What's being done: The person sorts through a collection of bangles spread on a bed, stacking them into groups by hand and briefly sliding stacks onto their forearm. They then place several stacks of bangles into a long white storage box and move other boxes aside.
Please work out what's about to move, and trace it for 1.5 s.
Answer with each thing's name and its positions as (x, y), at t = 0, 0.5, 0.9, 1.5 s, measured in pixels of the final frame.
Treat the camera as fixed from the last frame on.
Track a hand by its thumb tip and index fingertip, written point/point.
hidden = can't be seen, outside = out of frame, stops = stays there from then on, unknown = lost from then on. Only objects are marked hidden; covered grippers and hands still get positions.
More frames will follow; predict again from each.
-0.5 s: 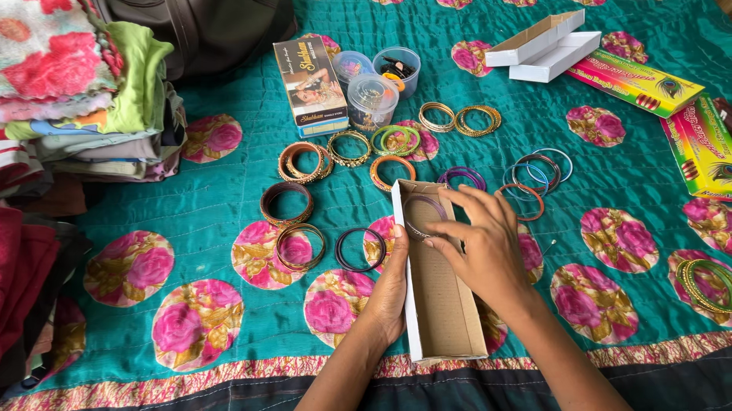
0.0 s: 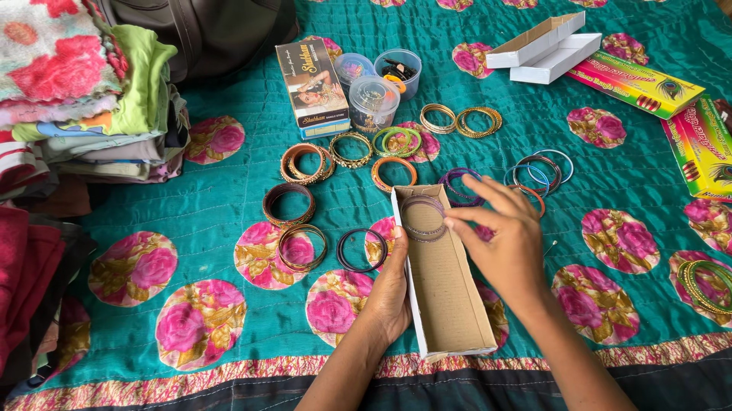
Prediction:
long white cardboard box with brown interior: (444, 274) (433, 263) (424, 269) (409, 254)
stack of thin mauve bangles: (424, 217) (405, 210) stops
left hand: (399, 230)/(432, 231) (394, 227)/(398, 211) (392, 228)/(380, 215) (381, 226)/(362, 204)
right hand: (449, 223)/(452, 211) (435, 238)/(448, 215) (428, 257)/(441, 227) (464, 216)/(465, 199)

